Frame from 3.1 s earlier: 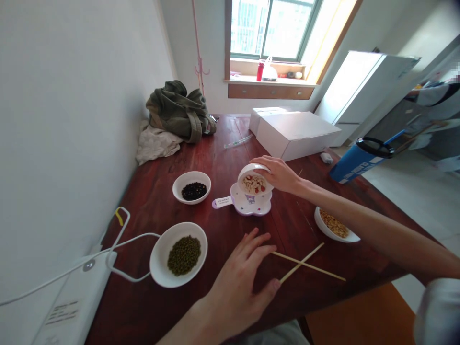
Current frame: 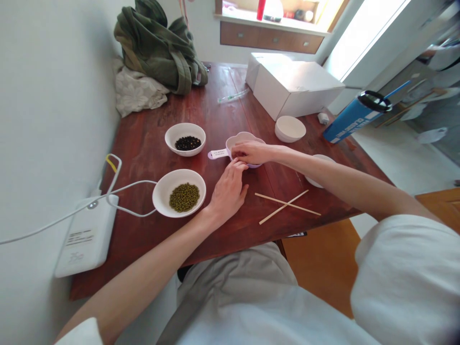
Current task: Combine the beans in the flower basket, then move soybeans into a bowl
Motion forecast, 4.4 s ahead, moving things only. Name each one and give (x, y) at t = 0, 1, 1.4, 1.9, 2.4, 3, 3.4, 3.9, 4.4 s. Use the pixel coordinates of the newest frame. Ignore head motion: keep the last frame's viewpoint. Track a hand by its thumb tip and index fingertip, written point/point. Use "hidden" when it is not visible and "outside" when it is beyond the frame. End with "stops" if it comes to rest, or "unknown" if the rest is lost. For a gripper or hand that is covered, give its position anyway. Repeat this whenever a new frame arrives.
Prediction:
purple flower-shaped basket with handle: (244, 147) (245, 148) (245, 150) (246, 152) (246, 154) (244, 165) (247, 177) stops
left hand: (244, 184)/(250, 169) (245, 171)/(243, 155) (245, 172)/(236, 152) (245, 172)/(237, 152) (245, 169)/(235, 148) (255, 180)/(251, 182) (250, 190)/(246, 176) (237, 187)/(242, 179) (246, 188)/(241, 178)
right hand: (235, 159)/(236, 161) (238, 162)/(238, 159) (235, 160)/(232, 155) (233, 159)/(231, 154) (239, 161)/(229, 152) (256, 169)/(264, 174) (253, 192)/(258, 190) (254, 181)/(249, 181) (248, 187)/(245, 184)

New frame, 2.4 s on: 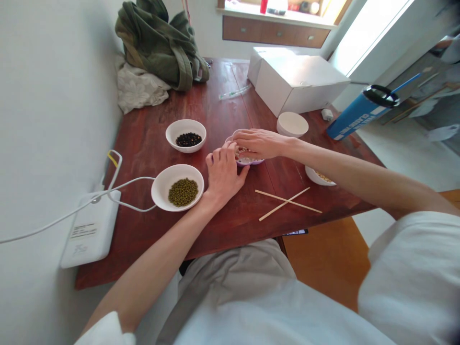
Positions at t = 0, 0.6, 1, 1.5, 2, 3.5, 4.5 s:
purple flower-shaped basket with handle: (247, 150) (244, 162) (246, 174) (247, 175) stops
left hand: (246, 166)/(236, 144) (255, 177)/(251, 179) (250, 187)/(246, 173) (237, 184)/(242, 176) (246, 185)/(242, 175) (235, 183)/(239, 180) (201, 210)/(177, 167)
right hand: (239, 157)/(230, 149) (256, 166)/(264, 171) (253, 189)/(258, 187) (254, 178)/(250, 178) (249, 184)/(245, 181) (253, 183)/(247, 179) (269, 197)/(253, 168)

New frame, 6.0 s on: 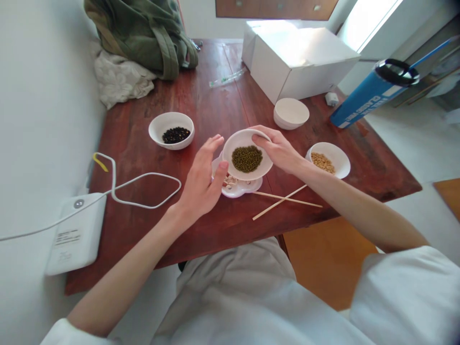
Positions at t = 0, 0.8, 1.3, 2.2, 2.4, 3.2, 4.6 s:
white bowl (originally mung beans): (247, 155) (238, 170) (245, 177) (227, 117) (227, 116) (227, 111) (227, 111)
white bowl (originally black beans): (172, 130) (172, 130) (172, 130) (172, 130) (172, 130) (171, 132) (244, 141)
left hand: (229, 164)/(226, 140) (221, 170)/(230, 152) (204, 162)/(217, 157) (233, 205)/(222, 155) (219, 177)/(213, 152) (204, 173)/(212, 165) (261, 188)/(252, 174)
right hand: (251, 140)/(243, 139) (250, 172)/(230, 155) (254, 186)/(242, 163) (222, 108)/(228, 111) (225, 110)/(228, 109) (175, 119)/(176, 122) (241, 114)/(244, 127)

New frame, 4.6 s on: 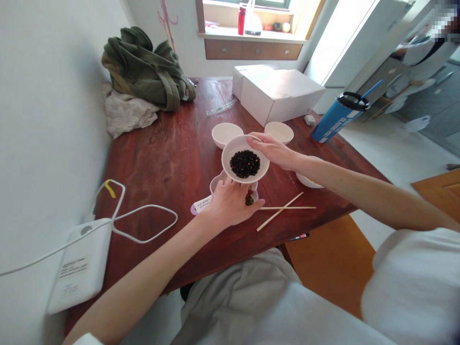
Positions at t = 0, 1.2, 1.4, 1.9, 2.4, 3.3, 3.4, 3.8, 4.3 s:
white bowl (originally black beans): (245, 159) (242, 159) (244, 158) (242, 157) (239, 160) (236, 165) (234, 165) (230, 163) (233, 147)
left hand: (261, 199)/(252, 188) (262, 198)/(245, 187) (266, 201)/(245, 188) (261, 211)/(245, 186) (257, 197)/(234, 184) (204, 185)/(199, 188) (206, 186)/(200, 188) (209, 185)/(202, 189) (214, 184)/(210, 189)
right hand: (241, 138)/(243, 148) (244, 137)/(245, 148) (245, 137)/(245, 147) (244, 136)/(246, 147) (239, 137)/(239, 144) (239, 147)/(231, 145) (237, 152)/(228, 146) (235, 162)/(226, 147) (240, 135)/(231, 125)

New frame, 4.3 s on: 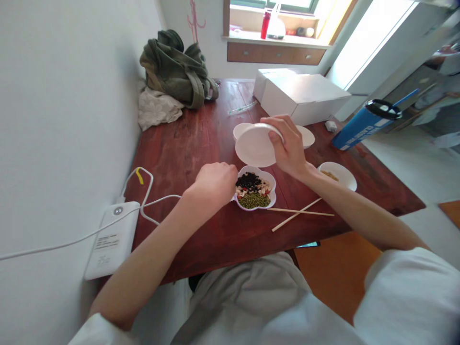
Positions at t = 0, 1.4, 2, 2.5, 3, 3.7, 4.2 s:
white bowl (originally black beans): (258, 145) (189, 154) stops
white bowl (originally soybeans): (337, 177) (337, 177) (330, 172) (326, 170) (282, 159) (280, 160) (278, 162)
left hand: (235, 179)/(230, 184) (267, 185)/(263, 184) (267, 183)/(264, 185) (273, 190)/(268, 187) (266, 186)/(262, 187) (265, 188)/(260, 192) (262, 189)/(257, 192)
right hand: (267, 133)/(257, 124) (312, 142)/(304, 143) unknown

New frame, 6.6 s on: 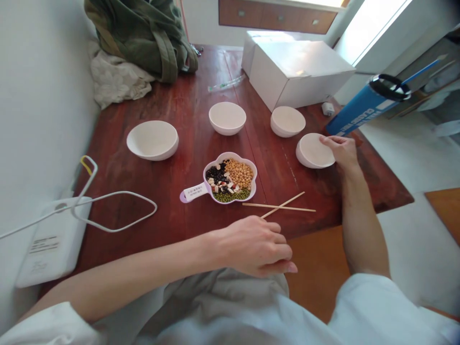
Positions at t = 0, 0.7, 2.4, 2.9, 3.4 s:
pair of wooden chopsticks: (280, 207) (280, 207) (269, 146) (272, 153) (254, 138)
left hand: (294, 272)/(274, 262) (217, 260)/(218, 252) unknown

